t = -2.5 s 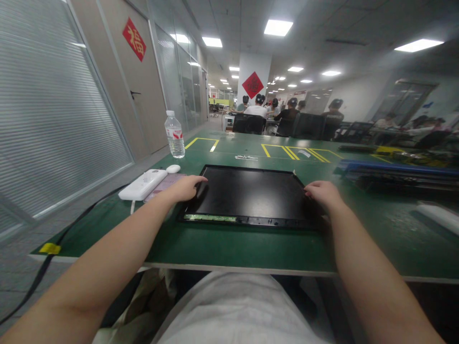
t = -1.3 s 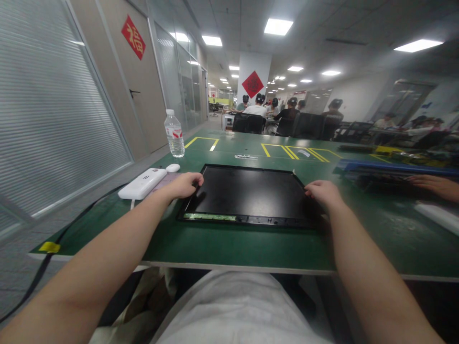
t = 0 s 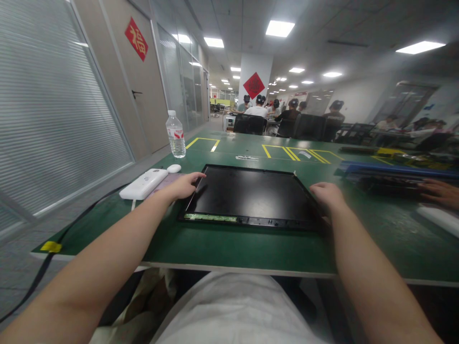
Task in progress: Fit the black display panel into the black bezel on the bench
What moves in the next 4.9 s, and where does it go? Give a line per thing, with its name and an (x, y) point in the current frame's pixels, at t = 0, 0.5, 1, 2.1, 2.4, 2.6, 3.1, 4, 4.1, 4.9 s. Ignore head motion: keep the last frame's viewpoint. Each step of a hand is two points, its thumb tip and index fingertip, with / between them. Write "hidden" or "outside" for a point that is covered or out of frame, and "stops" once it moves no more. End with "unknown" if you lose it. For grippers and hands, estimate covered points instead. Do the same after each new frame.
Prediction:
left hand: (194, 192)/(206, 177) (200, 186)/(204, 170) (201, 184)/(202, 169) (207, 183)/(205, 173) (206, 181)/(204, 169) (206, 179)/(202, 166) (208, 181)/(203, 171) stops

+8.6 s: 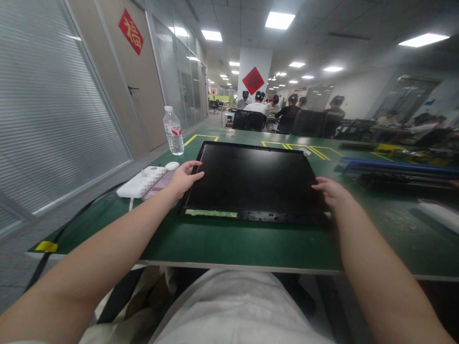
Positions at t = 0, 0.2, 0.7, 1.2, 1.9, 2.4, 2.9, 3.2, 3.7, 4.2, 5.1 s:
black display panel: (255, 179) (255, 179) (254, 181) (251, 184) (250, 187) (250, 186) (251, 188) (251, 184) (249, 184) (250, 179) (296, 163)
left hand: (208, 174)/(201, 165) (208, 175)/(202, 165) (209, 176)/(203, 166) (208, 179)/(204, 169) (207, 179)/(202, 169) (209, 178)/(204, 168) (211, 181)/(207, 172) (212, 177)/(207, 168) (211, 174)/(207, 163) (208, 169)/(203, 153) (207, 177)/(207, 172)
right hand: (309, 186)/(312, 177) (310, 187)/(313, 178) (308, 186)/(312, 179) (310, 189)/(312, 184) (307, 191)/(305, 188) (307, 192)/(305, 189) (307, 192)/(304, 191) (306, 191)/(303, 190) (303, 190)/(302, 187) (304, 181)/(304, 184) (341, 169)/(346, 168)

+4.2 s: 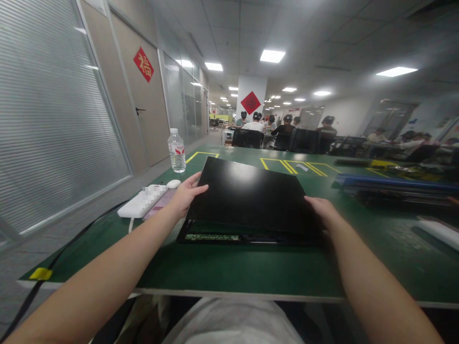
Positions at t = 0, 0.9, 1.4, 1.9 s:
black display panel: (251, 197) (295, 181) (321, 185) (329, 191)
left hand: (210, 188)/(206, 172) (208, 195)/(208, 190) unknown
right hand: (304, 198)/(304, 202) (338, 188)/(343, 187) (355, 193)/(362, 192) (349, 199)/(357, 197)

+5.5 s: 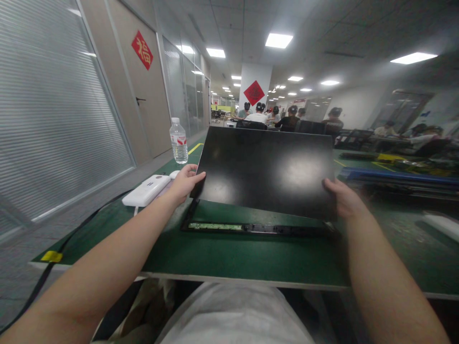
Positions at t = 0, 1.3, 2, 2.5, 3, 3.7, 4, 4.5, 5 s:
black display panel: (267, 170) (260, 184) (260, 188) (259, 189) stops
left hand: (209, 175)/(199, 170) (217, 185)/(208, 181) (218, 189)/(209, 183) (216, 191)/(208, 180) stops
right hand: (320, 182)/(318, 174) (310, 186)/(307, 185) (308, 188)/(305, 187) (307, 189)/(305, 188) (306, 189)/(305, 190) (307, 188)/(303, 190) (307, 190)/(304, 190) (307, 190)/(306, 191) (303, 192)/(305, 193)

